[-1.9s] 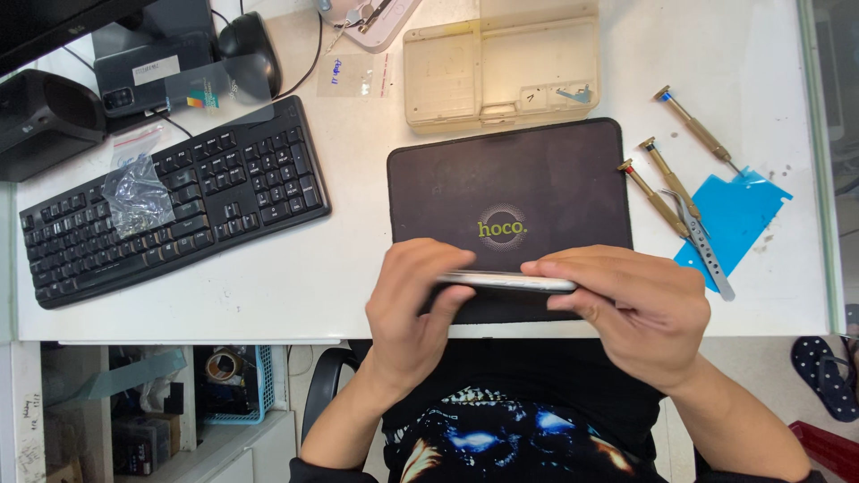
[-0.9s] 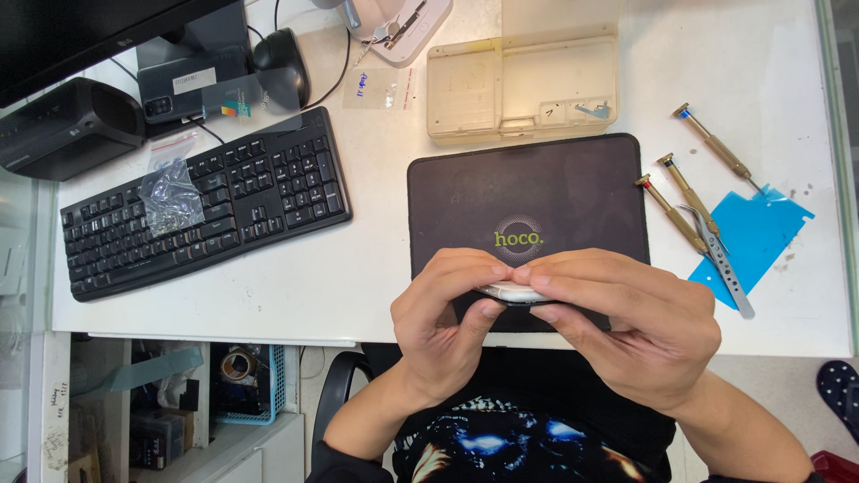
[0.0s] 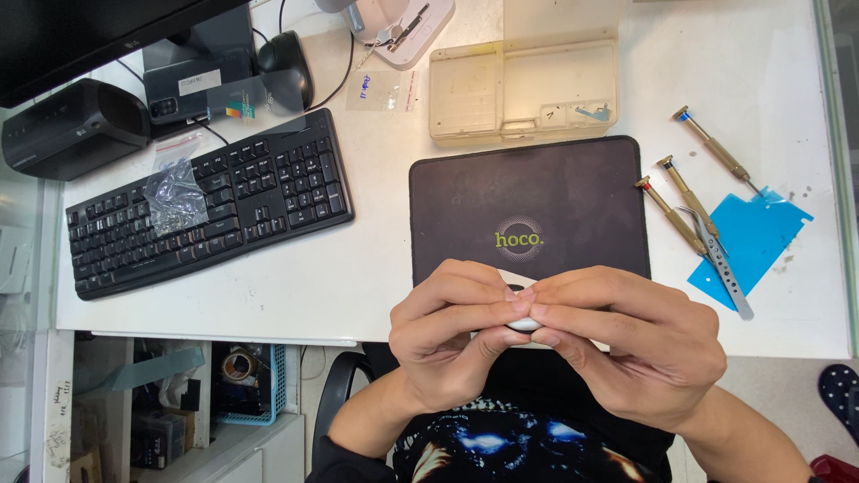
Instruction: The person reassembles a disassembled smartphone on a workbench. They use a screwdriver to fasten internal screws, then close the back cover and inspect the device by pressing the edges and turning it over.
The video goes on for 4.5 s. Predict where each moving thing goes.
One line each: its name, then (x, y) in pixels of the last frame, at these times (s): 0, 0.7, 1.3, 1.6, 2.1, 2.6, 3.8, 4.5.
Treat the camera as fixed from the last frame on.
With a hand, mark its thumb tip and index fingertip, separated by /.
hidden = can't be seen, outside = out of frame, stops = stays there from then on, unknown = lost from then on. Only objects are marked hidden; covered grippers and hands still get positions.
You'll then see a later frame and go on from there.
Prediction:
white smartphone: (523, 310) (536, 296) (524, 294) (531, 287) (525, 288) (528, 296) (535, 315) (495, 256)
curved silver tweezers: (719, 262) (708, 244) (758, 247) (695, 393) (632, 371) (596, 400) (600, 371) (539, 194)
left hand: (531, 335)/(523, 305) (514, 313)/(515, 279) (498, 308)/(504, 273) (508, 301)/(510, 270) (511, 303)/(510, 268) (506, 310)/(511, 277) (535, 325)/(531, 295) (462, 229)/(546, 222)
right hand: (536, 326)/(535, 304) (710, 263)/(726, 230) (755, 281)/(775, 267) (690, 378)/(650, 338) (576, 339)/(590, 327) (548, 371)/(571, 356) (562, 319)/(543, 300) (517, 209)/(500, 197)

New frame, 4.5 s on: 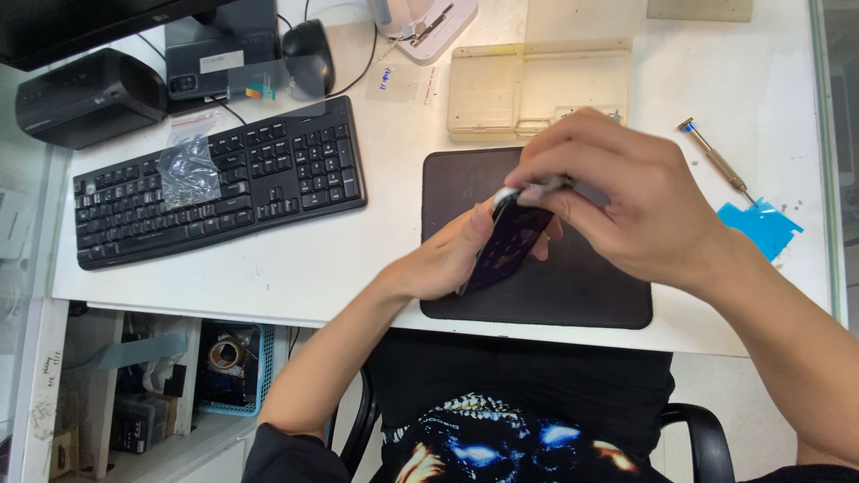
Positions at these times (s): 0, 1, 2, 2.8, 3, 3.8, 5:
white smartphone: (507, 241) (487, 269) (476, 255) (477, 256) (476, 254) (478, 272) (480, 239)
curved silver tweezers: (553, 184) (582, 206) stops
left hand: (481, 212)/(553, 217) (445, 228)/(488, 169) (452, 177)/(493, 170) (442, 187)/(497, 194) (440, 185)/(497, 195) (464, 187)/(518, 225) (498, 284)/(478, 191)
right hand: (532, 198)/(518, 184) (506, 210)/(478, 165) (483, 313)/(462, 160) (517, 338)/(427, 284) (510, 342)/(422, 308) (499, 355)/(424, 323) (498, 224)/(450, 146)

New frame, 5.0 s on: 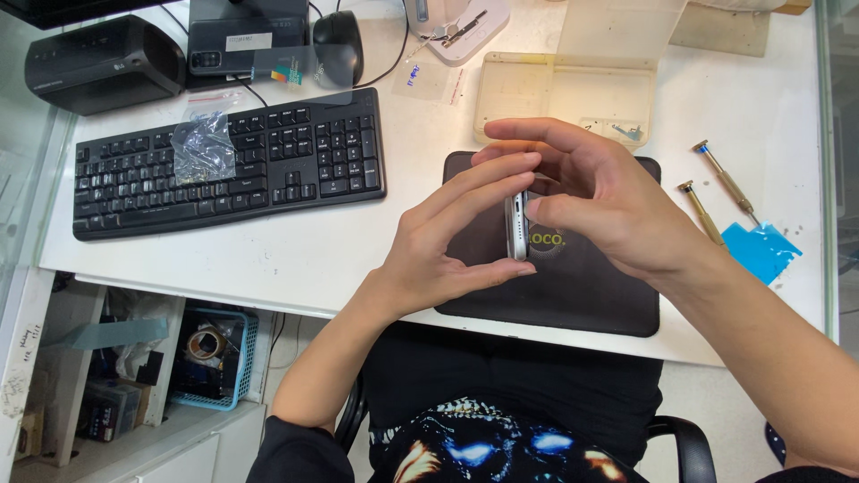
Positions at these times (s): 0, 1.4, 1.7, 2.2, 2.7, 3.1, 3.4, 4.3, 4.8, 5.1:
white smartphone: (519, 225) (515, 231) (513, 230) (499, 221) (495, 304) (531, 417) (536, 405) (538, 300) (542, 293) (547, 295)
left hand: (532, 272)/(528, 176) (514, 270)/(515, 182) (512, 271)/(516, 183) (511, 268)/(501, 184) (488, 427)/(442, 267) (498, 383)/(568, 353) (506, 403)/(556, 328) (513, 344)/(507, 227) (518, 337)/(507, 225) (520, 337)/(508, 226)
right hand: (539, 213)/(495, 133) (520, 266)/(510, 161) (517, 263)/(509, 166) (507, 280)/(521, 163) (534, 314)/(471, 248) (547, 476)/(487, 451) (570, 457)/(509, 434) (566, 371)/(560, 276) (576, 370)/(537, 288) (586, 381)/(524, 334)

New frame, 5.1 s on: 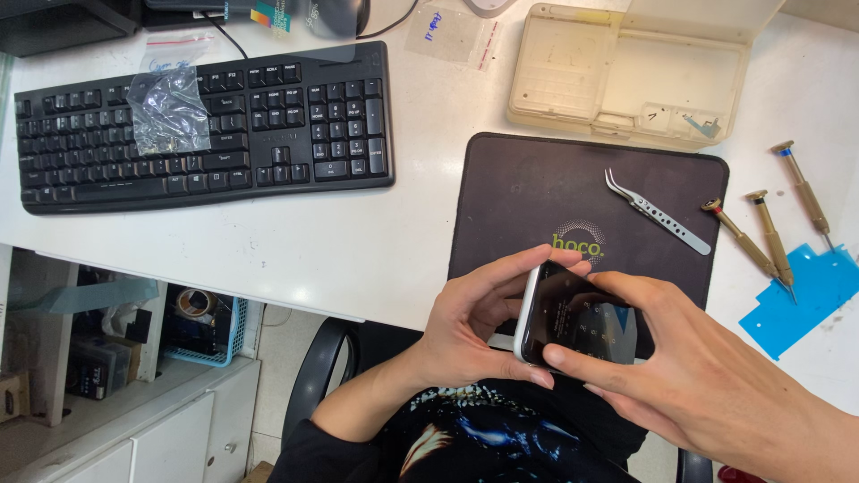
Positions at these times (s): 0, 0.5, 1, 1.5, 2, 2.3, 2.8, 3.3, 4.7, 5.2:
white smartphone: (577, 323) (579, 315) (574, 302) (575, 306) (575, 318) (580, 331) (585, 353) (580, 345) (582, 294) (579, 298)
left hand: (547, 382)/(544, 252) (547, 371)/(540, 243) (549, 358)/(535, 227) (554, 360)/(536, 226) (549, 384)/(533, 238) (546, 395)/(547, 264) (550, 412)/(558, 291) (549, 407)/(553, 277) (531, 259)/(556, 255) (525, 278)/(547, 268)
right hand: (605, 405)/(544, 357) (598, 399)/(537, 350) (587, 377)/(530, 332) (586, 379)/(529, 330) (615, 376)/(533, 349) (608, 393)/(559, 345) (602, 411)/(567, 319) (601, 410)/(558, 310) (570, 336)/(571, 276) (661, 303)/(665, 273)

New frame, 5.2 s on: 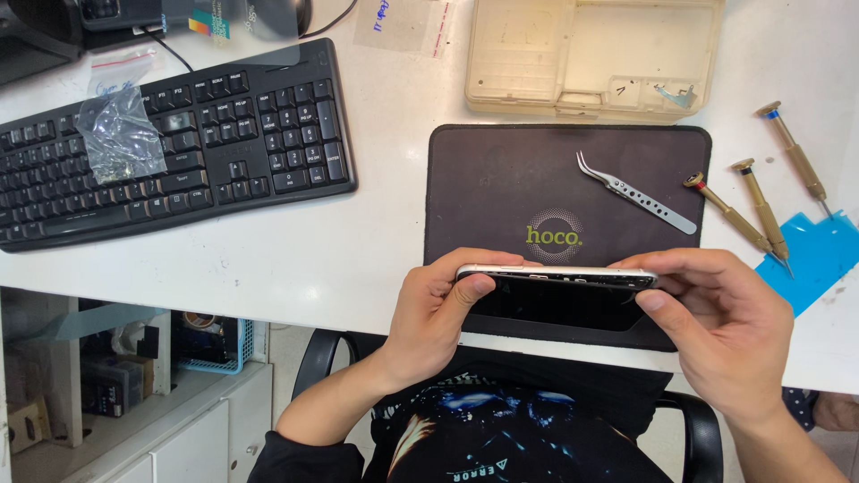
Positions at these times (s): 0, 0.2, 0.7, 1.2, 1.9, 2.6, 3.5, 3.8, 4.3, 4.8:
white smartphone: (554, 291) (556, 292) (564, 295) (564, 293) (571, 285) (570, 294) (574, 301) (570, 304) (578, 262) (581, 321)
left hand: (492, 277)/(519, 262) (495, 282)/(522, 269) (499, 296)/(526, 280) (500, 292)/(529, 282) (497, 234)/(497, 270) (505, 288)/(524, 255) (510, 287)/(513, 278) (513, 287)/(519, 272) (534, 281)/(542, 242) (560, 334)/(561, 302)
right hand: (643, 290)/(646, 257) (645, 295)/(651, 291) (648, 303)/(658, 297) (646, 299)/(664, 291) (661, 246)/(653, 230) (670, 264)/(646, 250) (601, 288)/(613, 276) (595, 291)/(610, 278) (603, 284)/(606, 259) (561, 343)/(568, 290)

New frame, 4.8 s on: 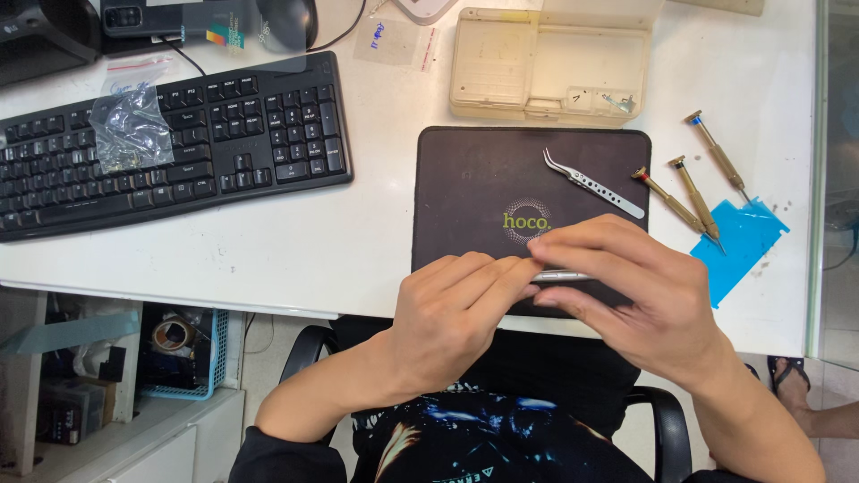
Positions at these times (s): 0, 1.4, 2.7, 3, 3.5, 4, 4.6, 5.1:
white smartphone: (553, 276) (516, 277) (548, 291) (560, 293) (572, 292) (576, 294) (619, 292) (594, 283)
left hand: (536, 291)/(535, 259) (496, 298)/(498, 262) (553, 339)/(550, 291) (574, 343)/(562, 298) (568, 336)/(581, 304) (576, 350)/(597, 291) (595, 316)/(609, 269) (571, 293)/(570, 265)
right hand: (537, 299)/(540, 248) (536, 285)/(548, 267) (560, 331)/(575, 288) (575, 325)/(590, 291) (609, 317)/(629, 305) (591, 323)/(619, 291) (670, 316)/(675, 283) (586, 296)/(607, 263)

